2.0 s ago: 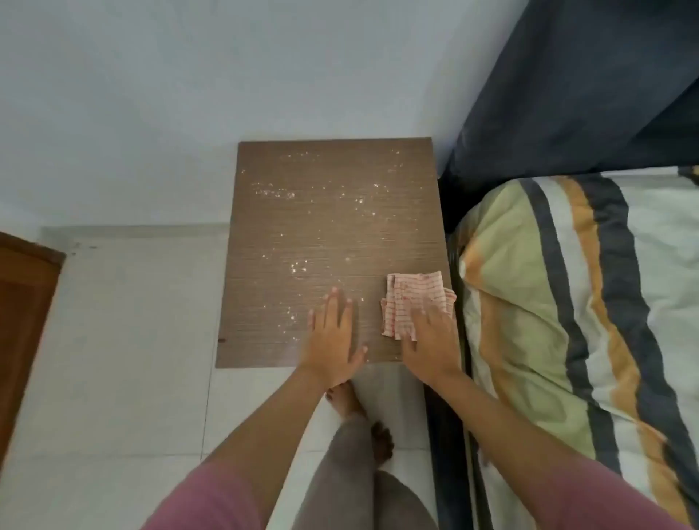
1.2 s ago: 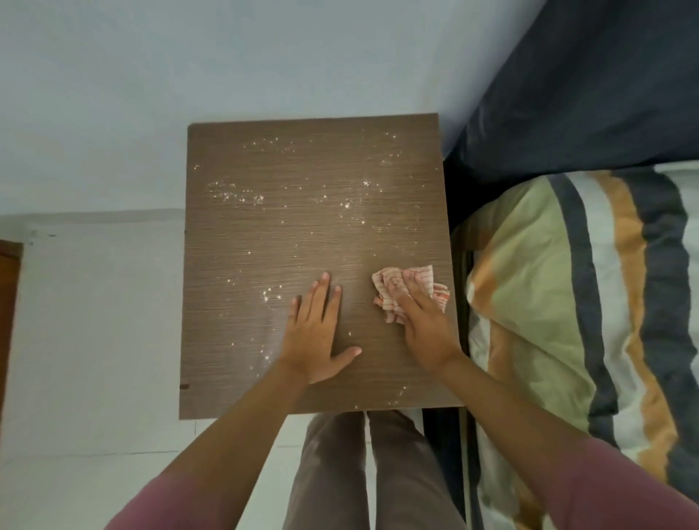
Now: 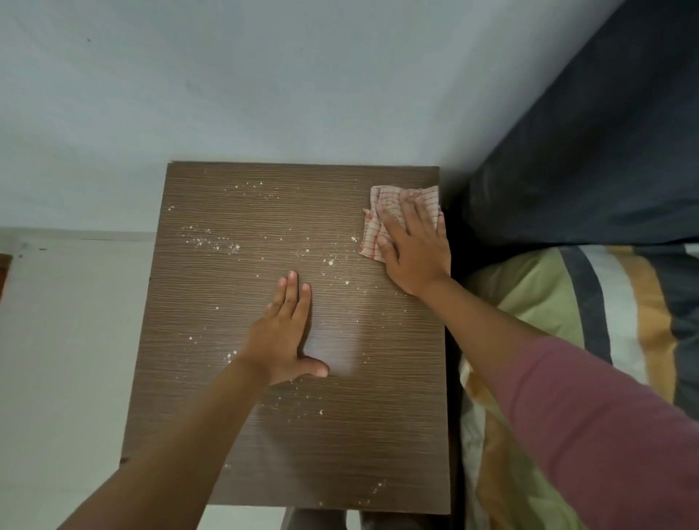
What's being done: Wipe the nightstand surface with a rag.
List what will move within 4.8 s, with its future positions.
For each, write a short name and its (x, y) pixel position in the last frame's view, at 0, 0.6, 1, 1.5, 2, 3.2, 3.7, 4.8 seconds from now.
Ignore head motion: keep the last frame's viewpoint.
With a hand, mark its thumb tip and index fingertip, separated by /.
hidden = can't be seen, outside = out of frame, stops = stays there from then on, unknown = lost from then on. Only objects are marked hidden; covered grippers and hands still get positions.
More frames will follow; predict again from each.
red and white checked rag: (402, 222) (400, 352) (403, 429) (402, 481) outside (381, 218) (366, 193) (330, 341)
left hand: (331, 370)/(302, 280) (338, 418)/(305, 343) (311, 494)/(293, 424) (307, 488)/(292, 422) (308, 489)/(292, 423) (302, 301)/(285, 266) (299, 294)/(286, 252) (223, 419)/(204, 344)
right hand: (383, 238)/(383, 205) (379, 369)/(381, 328) (379, 444)/(381, 397) (381, 495)/(381, 447) outside/(379, 516) (379, 230)/(374, 207) (348, 205)/(348, 177) (311, 353)/(316, 318)

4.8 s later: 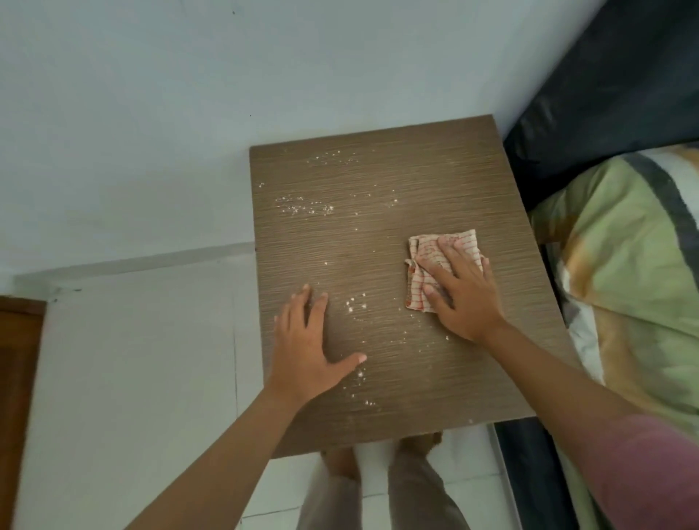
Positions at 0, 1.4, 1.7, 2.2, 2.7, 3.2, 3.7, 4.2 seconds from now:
red and white checked rag: (443, 269) (461, 402) (469, 459) (449, 260) (428, 154) (382, 152) (372, 191) (386, 256)
left hand: (365, 354)/(326, 293) (358, 369)/(320, 306) (360, 370)/(320, 306) (353, 301)/(316, 247) (340, 264)/(309, 225) (339, 263)/(308, 227) (338, 262)/(308, 225) (333, 322)/(305, 287)
right hand: (426, 285)/(420, 256) (457, 417)/(443, 396) (472, 449)/(456, 447) (453, 262)/(444, 237) (425, 156)/(421, 137) (367, 166)/(365, 141) (359, 209)/(349, 185) (371, 274)/(363, 247)

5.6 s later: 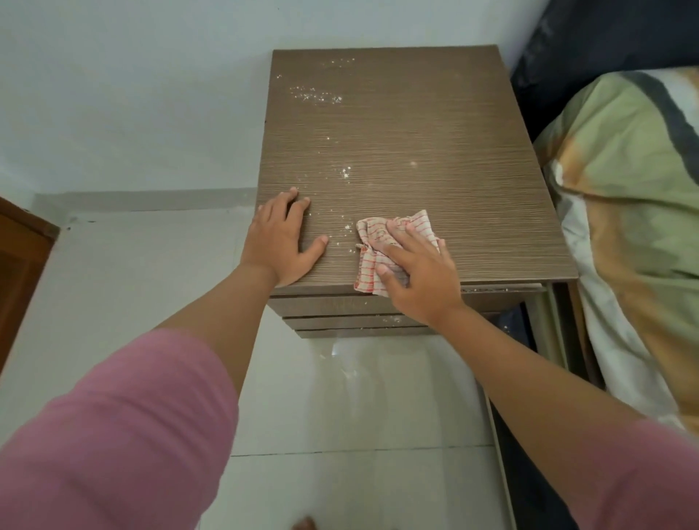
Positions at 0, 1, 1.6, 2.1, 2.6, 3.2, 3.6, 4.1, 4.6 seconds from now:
red and white checked rag: (393, 251) (384, 106) (360, 62) (329, 64) (329, 90) (337, 165) (342, 202) (342, 237) (339, 281)
left hand: (326, 235)/(305, 200) (320, 159)/(303, 126) (320, 146)/(298, 119) (320, 147)/(298, 119) (315, 142)/(295, 114) (294, 240)/(286, 207) (292, 249)/(285, 214) stops
right hand: (379, 264)/(372, 236) (391, 110)/(381, 89) (353, 64)/(351, 53) (322, 72)/(313, 61) (323, 99)/(312, 89) (327, 174)/(317, 159) (330, 212)/(323, 196) (332, 247)/(324, 231) (339, 293)/(327, 281)

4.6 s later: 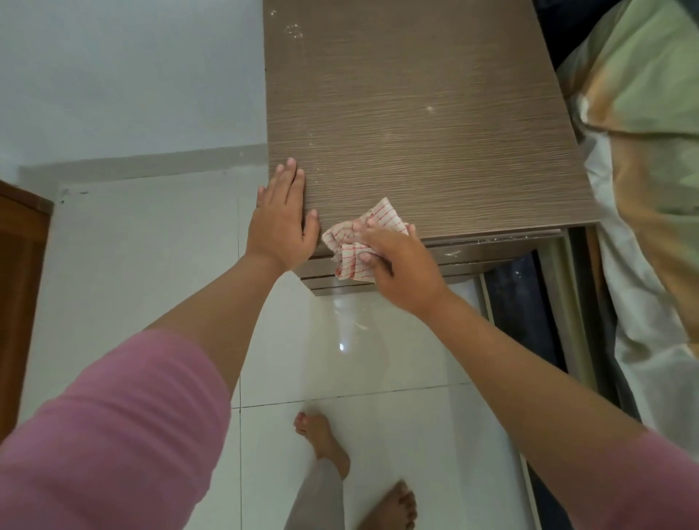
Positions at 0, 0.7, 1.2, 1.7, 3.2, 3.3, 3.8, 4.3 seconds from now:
red and white checked rag: (364, 240) (352, 152) (386, 25) outside (289, 82) (289, 97) (301, 154) (312, 194)
left hand: (312, 211)/(301, 173) (317, 214)/(299, 173) (310, 106)/(287, 75) (312, 102)/(288, 80) (288, 197)/(280, 159) (286, 210)/(279, 169) (281, 236)/(270, 193) (283, 238)/(269, 197)
right hand: (365, 252)/(352, 241) (358, 155)/(337, 137) (385, 25)/(373, 10) outside (277, 93)/(266, 80) (278, 106)/(268, 93) (289, 167)/(283, 154) (301, 208)/(293, 192)

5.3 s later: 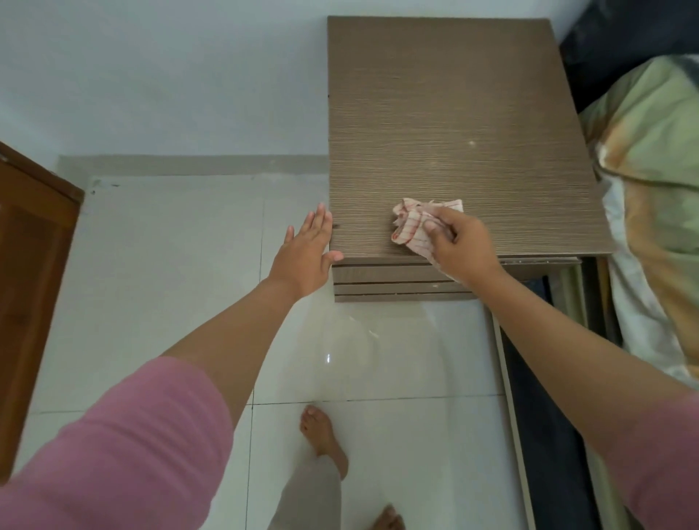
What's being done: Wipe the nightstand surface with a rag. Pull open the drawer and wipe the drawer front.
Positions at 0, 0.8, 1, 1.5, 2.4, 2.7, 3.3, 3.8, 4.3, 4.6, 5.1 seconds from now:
red and white checked rag: (426, 227) (367, 231) (375, 250) (390, 239) (405, 273) (410, 244) (402, 245) stops
brown wooden top drawer: (437, 273) (437, 273) (437, 273) (437, 273) (437, 273) (437, 273) (437, 273) (437, 273) (437, 273) (448, 274) (453, 295)
left hand: (337, 249)/(326, 211) (335, 249)/(326, 212) (335, 249)/(326, 210) (334, 248)/(326, 209) (332, 244)/(329, 211) (331, 242)/(327, 210) (332, 238)/(327, 206) (347, 281)/(345, 264) (339, 272)/(341, 264) (338, 271)/(341, 264) (339, 292)/(341, 287)
right hand: (426, 221)/(421, 210) (366, 242)/(358, 225) (379, 253)/(368, 241) (388, 248)/(377, 229) (402, 260)/(390, 252) (411, 243)/(407, 224) (404, 245)/(397, 227) stops

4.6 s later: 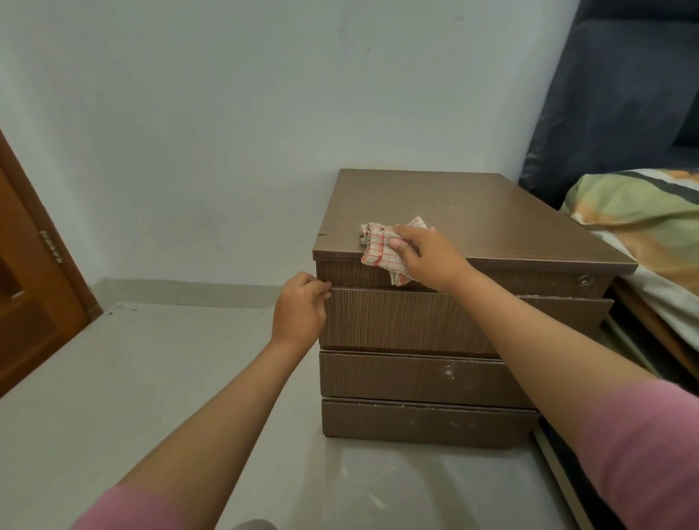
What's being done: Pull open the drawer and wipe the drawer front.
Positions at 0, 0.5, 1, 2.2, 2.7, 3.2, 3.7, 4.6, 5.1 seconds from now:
red and white checked rag: (392, 248) (390, 250) (398, 317) (520, 318) (562, 320) (559, 322) (566, 322) (616, 322) (578, 359)
brown wooden top drawer: (457, 323) (466, 341) stops
left hand: (323, 293)/(327, 286) (321, 306)/(324, 302) (314, 308)/(323, 302) stops
right hand: (391, 238)/(385, 237) (390, 236)/(387, 230) (394, 319)/(394, 305) (502, 310)/(527, 305) (543, 311)/(561, 305) (520, 305)/(538, 293) (526, 310)/(542, 301) (603, 323)/(629, 312) (589, 354)/(600, 359)

